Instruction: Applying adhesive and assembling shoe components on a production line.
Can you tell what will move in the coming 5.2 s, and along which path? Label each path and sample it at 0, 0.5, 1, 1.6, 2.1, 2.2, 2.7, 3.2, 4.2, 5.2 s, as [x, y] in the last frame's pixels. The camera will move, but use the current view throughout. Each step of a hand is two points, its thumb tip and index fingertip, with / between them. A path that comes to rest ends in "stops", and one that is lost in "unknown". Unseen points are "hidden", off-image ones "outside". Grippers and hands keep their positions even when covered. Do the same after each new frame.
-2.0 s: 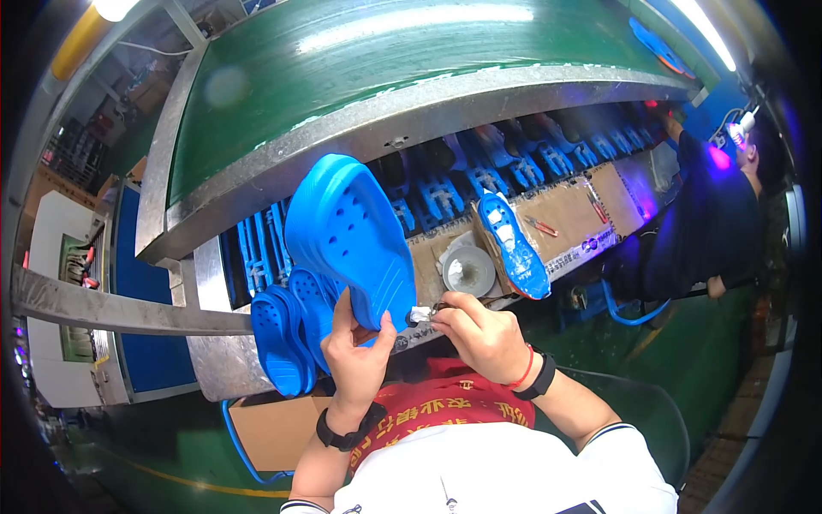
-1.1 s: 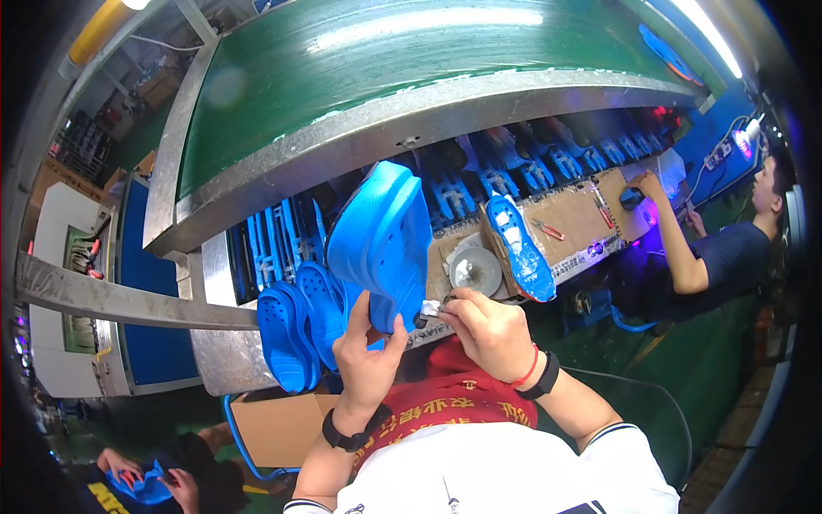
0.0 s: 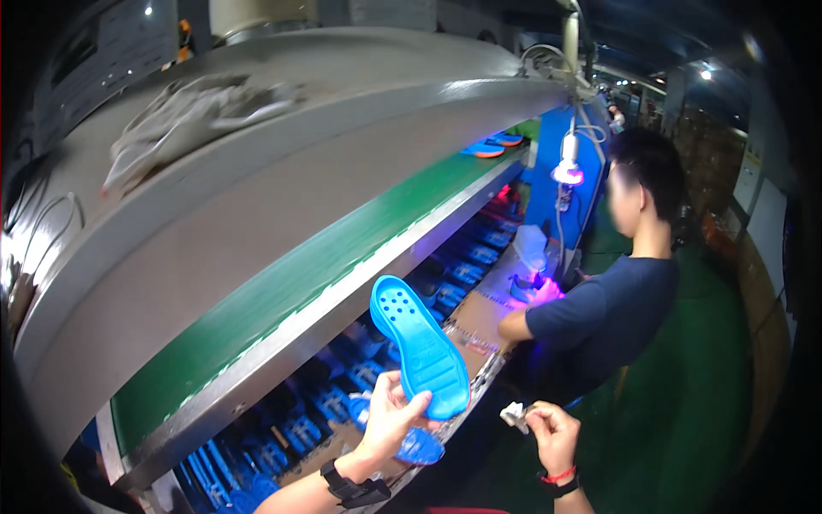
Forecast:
small white adhesive applicator: [515, 415] [460, 426] [348, 502] [358, 464] [355, 469] [353, 474] [309, 513] outside [467, 449] [350, 468]
blue shoe sole: [421, 347] [419, 162] stops
blue shoe sole: outside outside outside outside [227, 511] [230, 496] [244, 478] [246, 482] [398, 178] [398, 178]
left hand: [429, 390]/[411, 374] [430, 321]/[416, 304] outside outside outside outside outside/[275, 511] outside/[275, 513] [417, 260]/[403, 244] outside
right hand: [530, 416]/[532, 416] [477, 426]/[480, 421] [361, 505]/[360, 499] [366, 471]/[369, 467] [365, 476]/[370, 471] [360, 479]/[366, 474] outside/[322, 513] outside [483, 451]/[487, 448] [368, 476]/[366, 474]

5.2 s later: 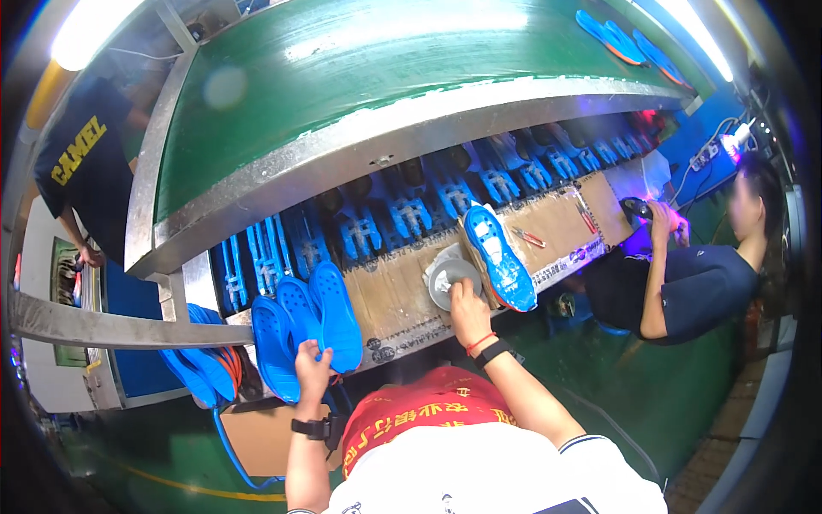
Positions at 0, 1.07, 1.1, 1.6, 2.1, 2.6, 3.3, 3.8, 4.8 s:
small white adhesive applicator: [443, 281] [418, 319] [416, 319] [412, 325] [453, 302] [599, 295] [477, 316] [446, 323] [415, 325]
blue shoe sole: [335, 316] [320, 255] [322, 252] [333, 252] [374, 240] [606, 45] stops
blue shoe sole: [274, 347] [274, 347] [274, 347] [274, 347] [274, 347] [273, 343] [272, 341] [272, 338] [343, 247]
left hand: [328, 349]/[314, 342] [375, 321]/[331, 285] [376, 321]/[331, 284] [381, 326]/[347, 294] [412, 314]/[377, 276] [633, 87]/[589, 50] [301, 367]/[252, 370] [300, 379]/[260, 366] [378, 329]/[330, 298]
right hand: [458, 298]/[457, 295] [440, 329]/[444, 320] [438, 329]/[442, 320] [431, 332]/[435, 324] [473, 313]/[478, 305] [615, 310]/[619, 308] [498, 321]/[502, 316] [463, 327]/[466, 321] [434, 335]/[437, 326]

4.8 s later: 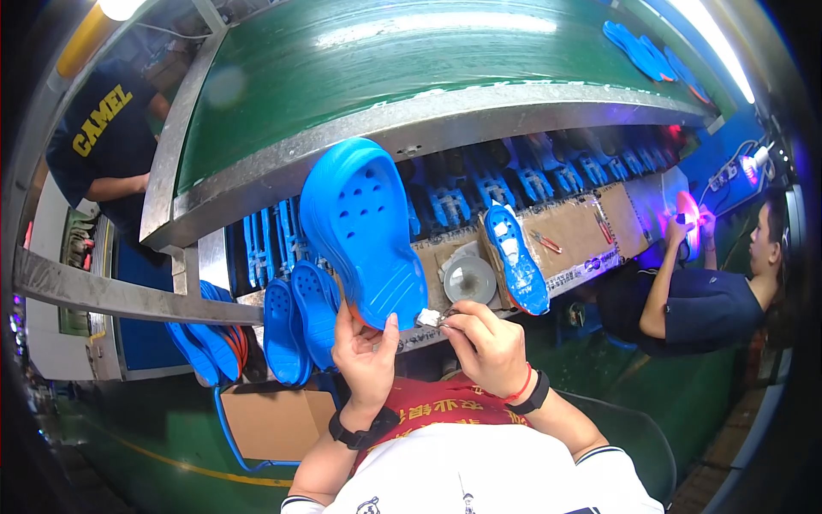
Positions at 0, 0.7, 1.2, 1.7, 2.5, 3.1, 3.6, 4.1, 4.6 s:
small white adhesive applicator: [430, 317] [444, 307] [486, 290] [531, 289] [601, 314] [607, 307] [613, 314] [587, 306] [483, 310]
blue shoe sole: [365, 234] [364, 229] [329, 251] [397, 220] [599, 54] [577, 52] [626, 62] [638, 59] [638, 59]
left hand: [392, 319]/[347, 284] [394, 318]/[348, 283] [395, 310]/[338, 280] [439, 295]/[403, 251] [613, 144]/[603, 98] [537, 67]/[532, 41] [603, 72]/[599, 58] [635, 126]/[638, 84] [326, 342]/[303, 324]
right hand: [448, 329]/[453, 320] [464, 318]/[468, 309] [505, 303]/[510, 295] [547, 302]/[551, 299] [606, 323]/[610, 323] [612, 314]/[614, 315] [620, 323]/[619, 323] [596, 314]/[599, 313] [499, 319]/[503, 313]

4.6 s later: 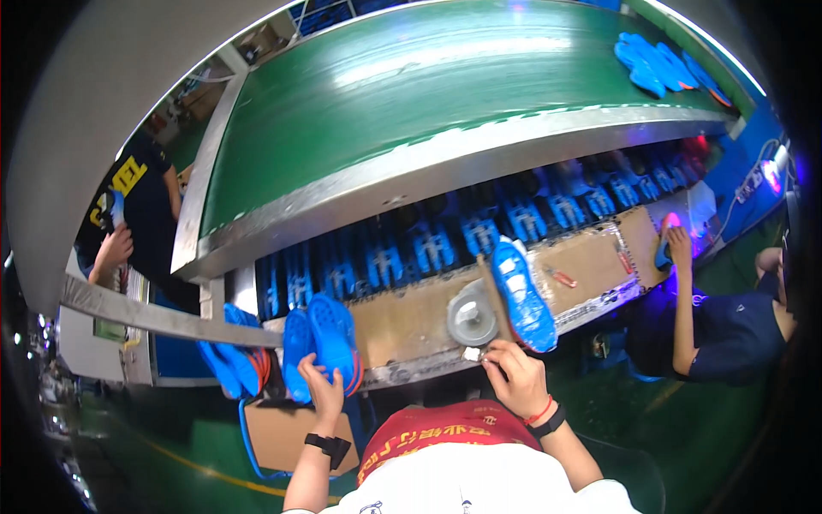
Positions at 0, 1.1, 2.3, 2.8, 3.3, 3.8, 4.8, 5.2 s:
small white adhesive applicator: [473, 353] [465, 317] [394, 356] [408, 350] [593, 346] [530, 359] [394, 377] [386, 369]
blue shoe sole: [333, 339] [317, 342] [346, 282] [368, 281] [600, 141] [612, 63] stops
blue shoe sole: hidden hidden [333, 348] [333, 348] [333, 348] [333, 348] [316, 312] [332, 297]
left hand: [336, 370]/[315, 353] [335, 387]/[326, 365] [373, 356]/[346, 320] [384, 355]/[359, 318] [618, 191]/[588, 156] [423, 326]/[418, 301] [349, 375]/[334, 350] [361, 367]/[349, 351]
right hand: [488, 363]/[492, 357] [477, 335]/[477, 326] [410, 365]/[411, 358] [423, 360]/[424, 353] [605, 360]/[608, 357] [547, 366]/[551, 363] [415, 384]/[414, 378] [405, 378]/[403, 373]

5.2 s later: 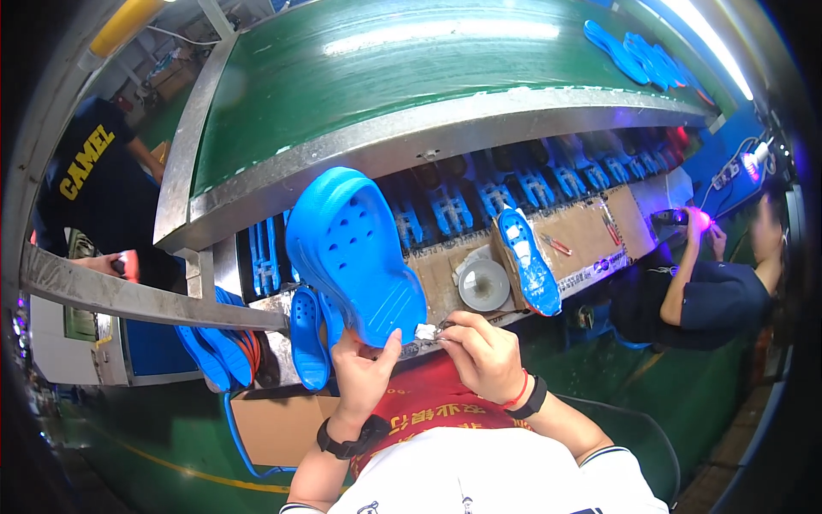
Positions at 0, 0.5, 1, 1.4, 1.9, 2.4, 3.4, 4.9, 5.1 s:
small white adhesive applicator: [428, 332] [438, 323] [591, 305] [560, 313] [477, 323] [462, 322] [441, 323] [443, 328] [431, 332]
blue shoe sole: [358, 257] [371, 259] [557, 133] [603, 53] [603, 53] [603, 53] [603, 53] hidden hidden
blue shoe sole: [334, 321] [334, 321] [334, 321] [334, 321] [344, 322] [361, 270] [382, 239] [576, 44] [576, 44]
left hand: [397, 333]/[381, 316] [403, 335]/[388, 315] [595, 188]/[560, 146] [539, 231]/[527, 194] [340, 356]/[335, 354] [385, 337]/[365, 305] [409, 321]/[393, 299] [232, 388]/[252, 382] [235, 365]/[246, 363]
right hand: [447, 340]/[449, 333] [455, 334]/[458, 326] [603, 315]/[605, 313] [573, 323]/[577, 320] [491, 330]/[492, 327] [481, 331]/[483, 324] [459, 333]/[462, 324] [464, 332]/[465, 325] [453, 336]/[453, 330]

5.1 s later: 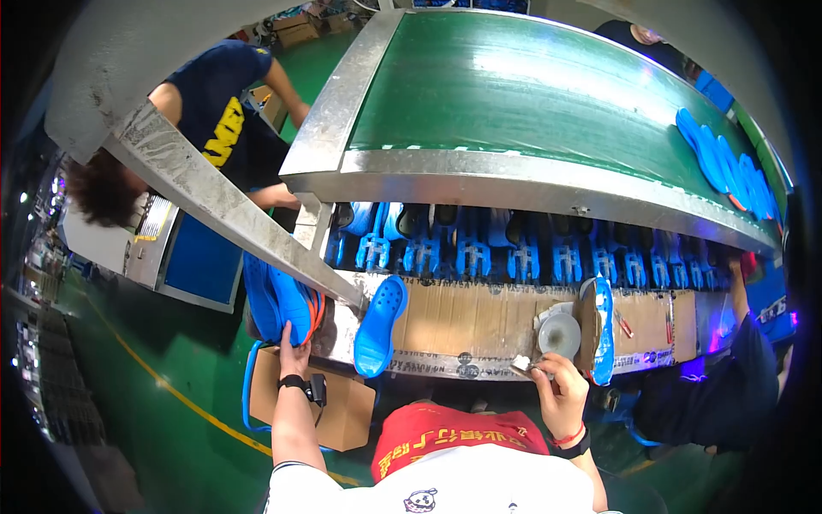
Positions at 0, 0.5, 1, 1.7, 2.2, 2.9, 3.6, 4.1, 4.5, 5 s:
small white adhesive applicator: [521, 364] [513, 368] [546, 352] [542, 331] [551, 345] [525, 358] [624, 359] [578, 363] [536, 359] [553, 353]
blue shoe sole: [379, 326] [379, 326] [379, 326] [379, 326] [379, 326] [379, 326] [379, 326] [379, 326] [408, 312] [465, 281]
stack of blue shoe soles: [294, 303] [291, 329] [453, 324] [516, 306] stops
blue shoe sole: hidden hidden hidden [480, 312] [476, 277] [511, 269] [649, 199] [675, 140] stops
left hand: [283, 322]/[294, 324] [298, 375]/[301, 366] [407, 375]/[407, 357] [464, 355]/[446, 345] [479, 357]/[472, 326] [499, 353]/[490, 327] [634, 255]/[615, 211] [435, 313]/[415, 283] [426, 323]/[417, 299] [457, 344]/[447, 313]
right hand: [538, 373]/[542, 368] [529, 372]/[532, 367] [546, 362]/[550, 358] [546, 351]/[548, 345] [555, 355]/[558, 352] [537, 372]/[544, 364] [628, 372]/[635, 368] [587, 377]/[592, 374] [543, 368]/[547, 363] [561, 367]/[564, 360]

